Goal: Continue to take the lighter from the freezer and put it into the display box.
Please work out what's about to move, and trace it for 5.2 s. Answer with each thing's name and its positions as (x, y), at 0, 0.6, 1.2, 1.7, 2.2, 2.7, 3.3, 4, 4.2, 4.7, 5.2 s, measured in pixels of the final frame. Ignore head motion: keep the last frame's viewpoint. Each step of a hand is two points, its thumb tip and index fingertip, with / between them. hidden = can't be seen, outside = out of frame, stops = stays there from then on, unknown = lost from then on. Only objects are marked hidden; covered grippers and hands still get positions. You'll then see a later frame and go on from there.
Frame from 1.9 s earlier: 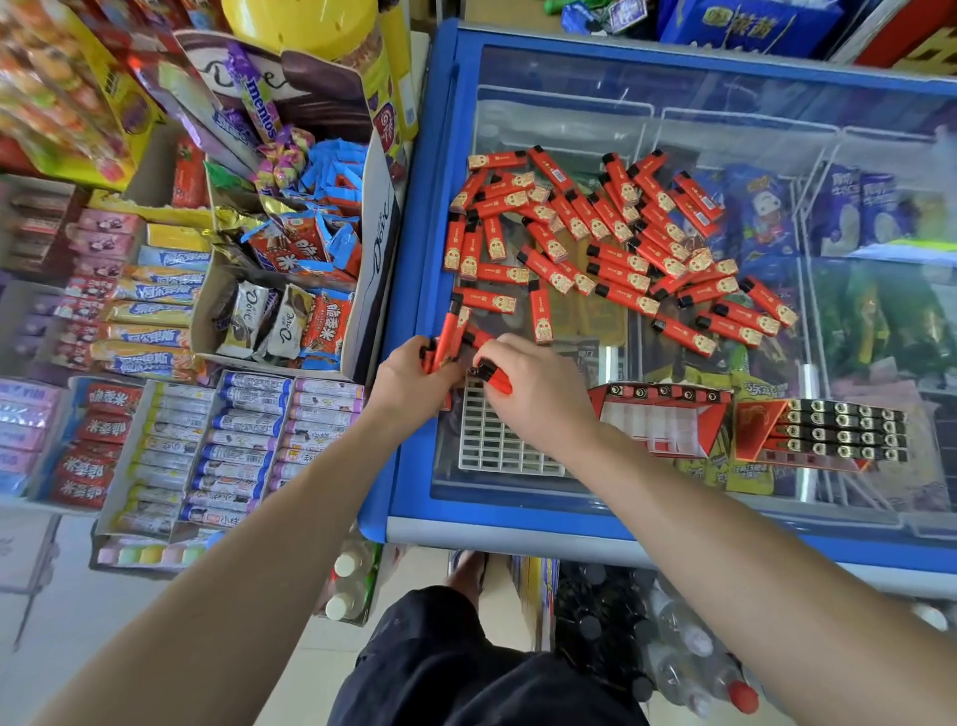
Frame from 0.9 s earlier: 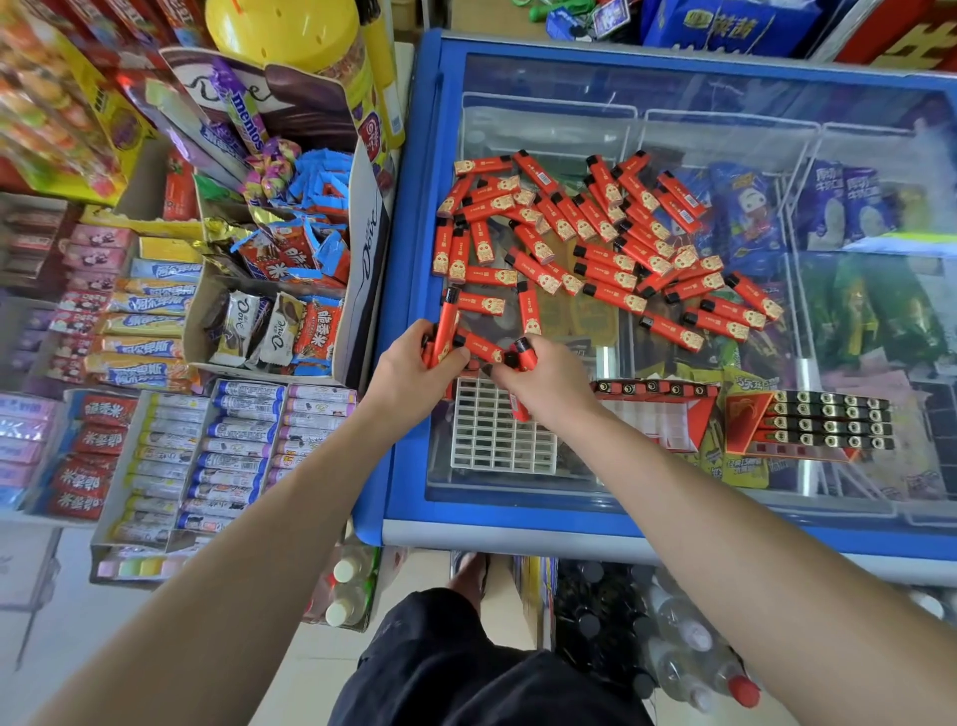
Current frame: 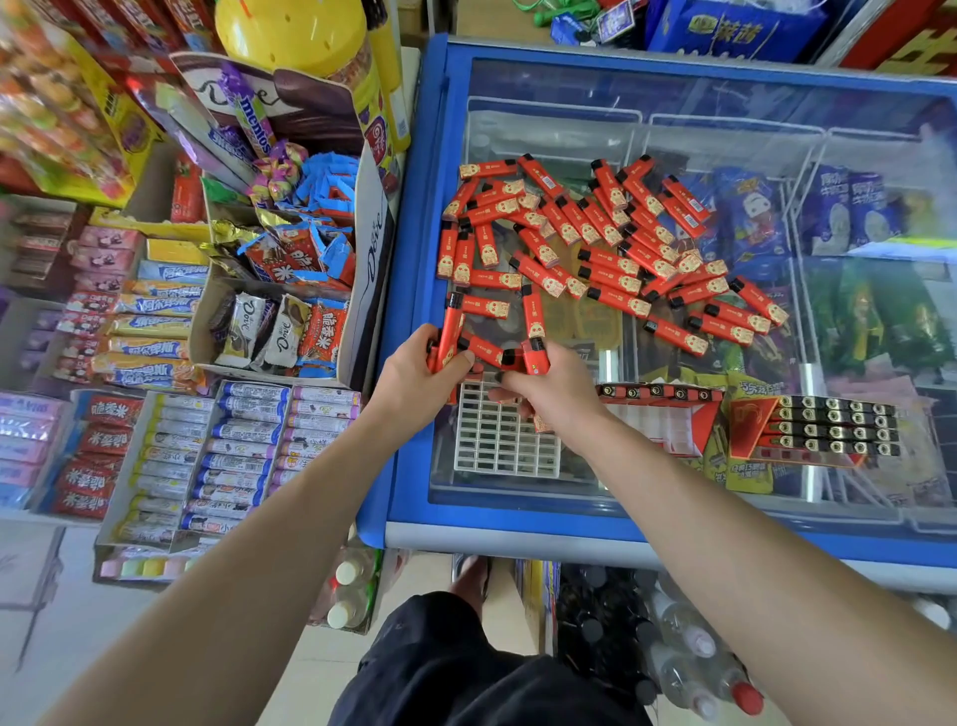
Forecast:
bunch of red lighters: (444, 341) (445, 342) (445, 343) (448, 341) (452, 343) (458, 335) (478, 345) (489, 346) stops
bunch of red lighters: (531, 361) (515, 361) (519, 366) (513, 373) (525, 374) (535, 368) (546, 380) (556, 361) (556, 360) (537, 375) (527, 372)
left hand: (467, 348)/(452, 355) (468, 348)/(454, 355) (468, 348)/(453, 353) (469, 348)/(454, 354) (473, 352)/(456, 359) (480, 341)/(456, 351) (495, 353)/(476, 341) stops
right hand: (498, 380)/(506, 366) (497, 370)/(491, 358) (503, 371)/(501, 368) (501, 380)/(496, 367) (505, 379)/(502, 362) (537, 350)/(522, 347) (549, 358)/(526, 337) (543, 368)/(541, 371) (537, 369)/(538, 365) (538, 373)/(523, 360) (528, 375)/(512, 362)

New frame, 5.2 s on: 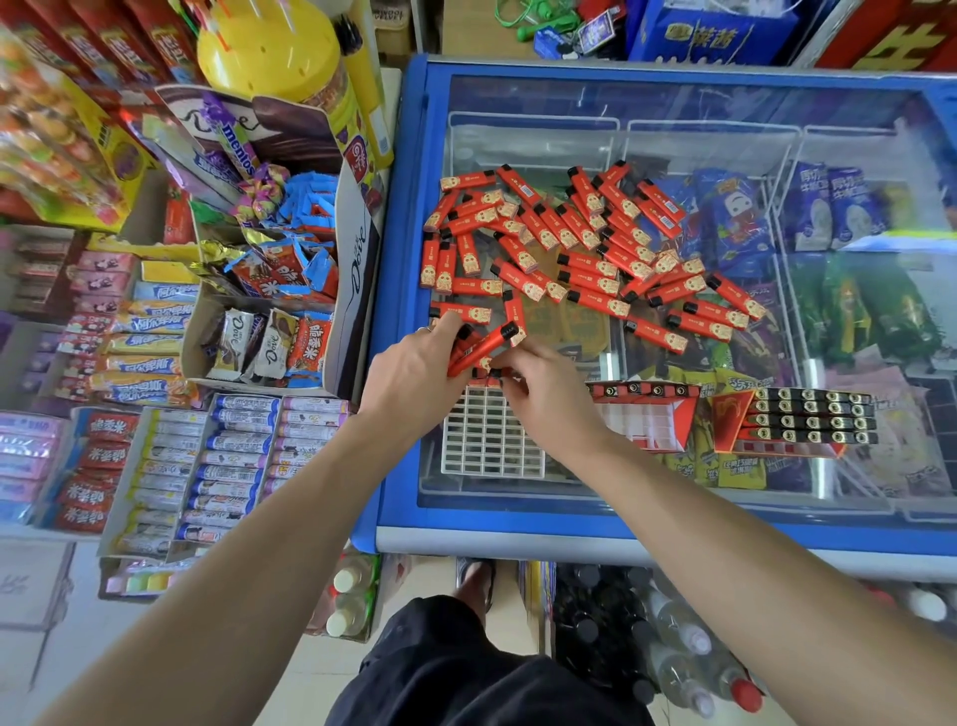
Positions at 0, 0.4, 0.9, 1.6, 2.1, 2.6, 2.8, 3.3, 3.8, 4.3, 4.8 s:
bunch of red lighters: (470, 347) (472, 340) (493, 346) (489, 343) (494, 338) (500, 348) (489, 344) stops
bunch of red lighters: (505, 374) (546, 383) (544, 384) (522, 372) stops
red lighter: hidden hidden hidden hidden hidden (524, 349) (535, 340) (549, 372) (542, 374) (539, 374) (547, 369)
left hand: (476, 355)/(456, 339) (481, 346)/(461, 331) (494, 358)/(484, 340) (489, 355)/(480, 340) (494, 352)/(482, 339) (514, 360)/(497, 348) (506, 360)/(486, 343) (498, 362)/(476, 338) stops
right hand: (508, 377)/(491, 366) (539, 358)/(525, 350) (541, 357)/(531, 353) (533, 366)/(529, 355) (530, 370)/(532, 330) (550, 347)/(536, 324) (564, 322)/(556, 320) (564, 371)/(552, 361) (549, 375)/(543, 368) (543, 373)/(542, 368) (558, 371)/(551, 365)

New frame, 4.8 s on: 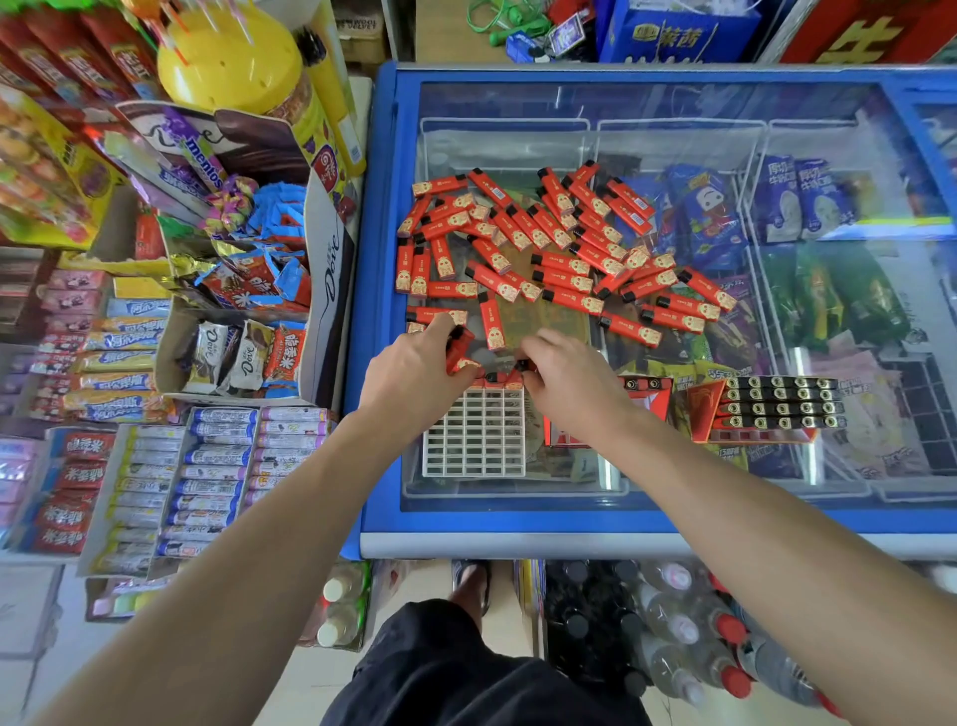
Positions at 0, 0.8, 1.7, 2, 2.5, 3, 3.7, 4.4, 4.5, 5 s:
bunch of red lighters: (458, 346) (458, 344) (460, 343) (459, 343) (454, 345) (436, 376) (405, 379) (413, 424) stops
red lighter: hidden hidden hidden hidden hidden (452, 395) (453, 387) (460, 416) (458, 398) (437, 393)
left hand: (475, 359)/(449, 344) (475, 357)/(451, 342) (478, 357)/(453, 341) (476, 356)/(452, 342) (471, 353)/(450, 346) (461, 352)/(464, 352) (445, 372)/(438, 372) (429, 426)/(421, 432) (427, 427)/(421, 433) (423, 434)/(419, 437)
right hand: (533, 370)/(526, 364) (531, 374)/(525, 366) (530, 369)/(527, 368) (525, 373)/(517, 365) (516, 383)/(511, 345) (482, 352)/(460, 321) (443, 405)/(444, 356) (459, 403)/(455, 395) stops

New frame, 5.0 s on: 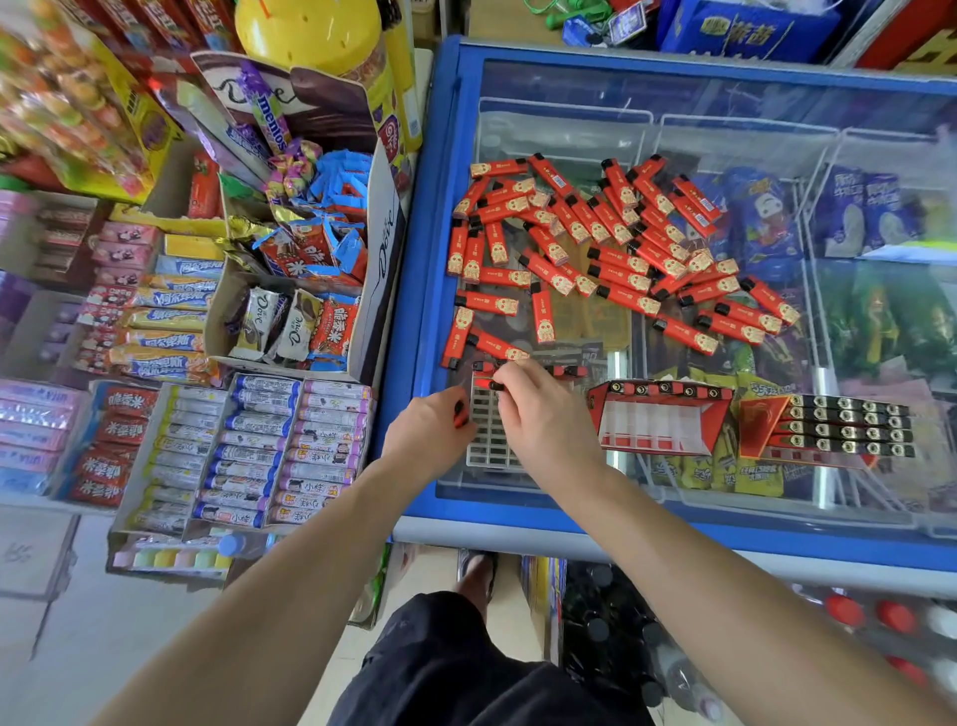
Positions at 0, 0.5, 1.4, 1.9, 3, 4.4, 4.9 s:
bunch of red lighters: (461, 413) (460, 410) (454, 405) (480, 392) (449, 372) (501, 383) (532, 380)
left hand: (465, 422)/(461, 425) (472, 422)/(462, 424) (478, 356)/(481, 372) (497, 342)/(510, 355) (474, 371)/(465, 384) (489, 325)/(508, 362) (497, 368)/(489, 346)
right hand: (508, 391)/(503, 384) (507, 397)/(499, 386) (507, 378)/(498, 378) (509, 382)/(511, 342) (530, 386)/(528, 370) (526, 371)/(528, 366) (545, 391)/(536, 380)

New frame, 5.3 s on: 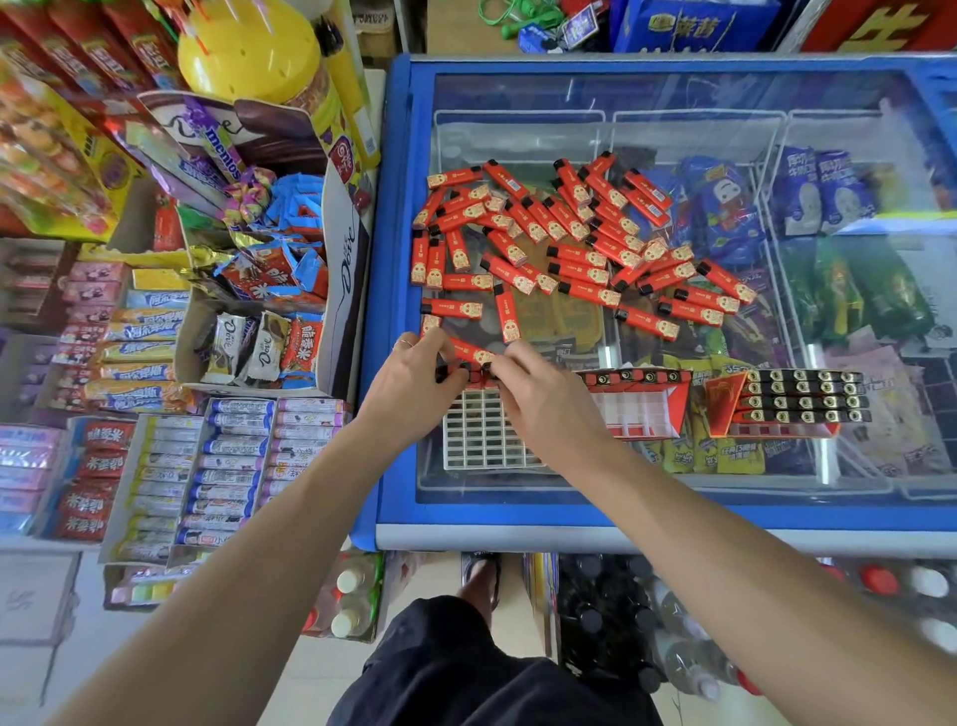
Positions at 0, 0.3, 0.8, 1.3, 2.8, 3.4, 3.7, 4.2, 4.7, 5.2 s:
handful of red lighters: hidden hidden hidden (432, 328) (475, 283) (483, 291) (462, 271) (476, 322) (462, 329) (458, 340)
handful of red lighters: hidden hidden hidden (501, 291) (506, 271) (515, 290) (532, 287) (546, 299) (547, 324) (524, 345)
left hand: (462, 369)/(450, 359) (462, 367)/(449, 359) (465, 357)/(445, 356) (430, 342)/(419, 325) (464, 293)/(463, 264) (462, 293)/(471, 278) (484, 275)/(465, 284) (518, 278)/(498, 293) (498, 305)/(482, 307) (497, 328)/(483, 314)
right hand: (510, 384)/(502, 378) (512, 385)/(509, 392) (511, 386)/(505, 392) (498, 322)/(491, 324) (516, 300)/(520, 284) (522, 308)/(533, 306) (514, 310)/(527, 302) (508, 312)/(507, 306) (515, 358)/(522, 342) (493, 381)/(503, 368)

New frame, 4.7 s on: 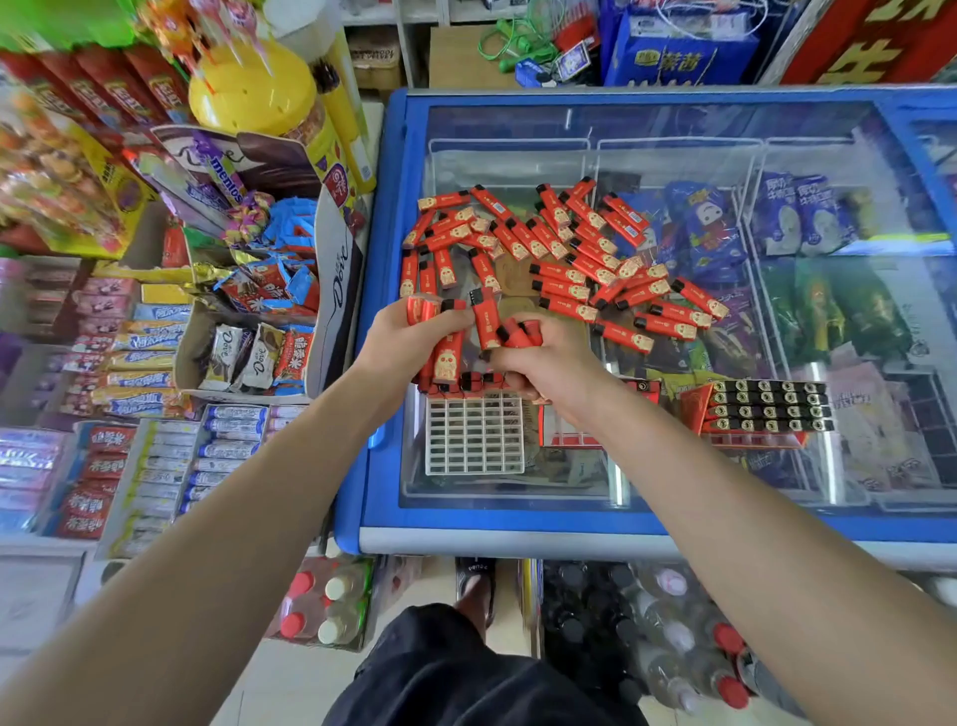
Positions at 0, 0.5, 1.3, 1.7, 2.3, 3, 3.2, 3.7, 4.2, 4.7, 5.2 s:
handful of red lighters: (438, 338) (434, 348) (430, 377) (439, 380) (441, 380) (476, 407) (475, 405) (470, 397) (432, 385) (423, 390) (426, 395)
handful of red lighters: (516, 334) (493, 353) (509, 369) (511, 385) (510, 385) (528, 382) (528, 383) (530, 371) (536, 386) (518, 387) (522, 379)
left hand: (471, 316)/(458, 319) (469, 337)/(457, 324) (457, 375)/(449, 363) (453, 380)/(444, 366) (455, 379)/(449, 364) (512, 395)/(502, 405) (511, 395)/(499, 405) (500, 391)/(490, 394) (454, 376)/(443, 371) (443, 382)/(432, 377) (452, 387)/(442, 378)
right hand: (486, 365)/(493, 350) (465, 386)/(473, 374) (504, 375)/(492, 368) (509, 396)/(500, 380) (496, 383)/(504, 379) (506, 347)/(514, 356) (505, 349)/(510, 359) (511, 366)/(502, 350) (531, 389)/(522, 378) (521, 400)/(512, 379) (504, 382)/(509, 369)

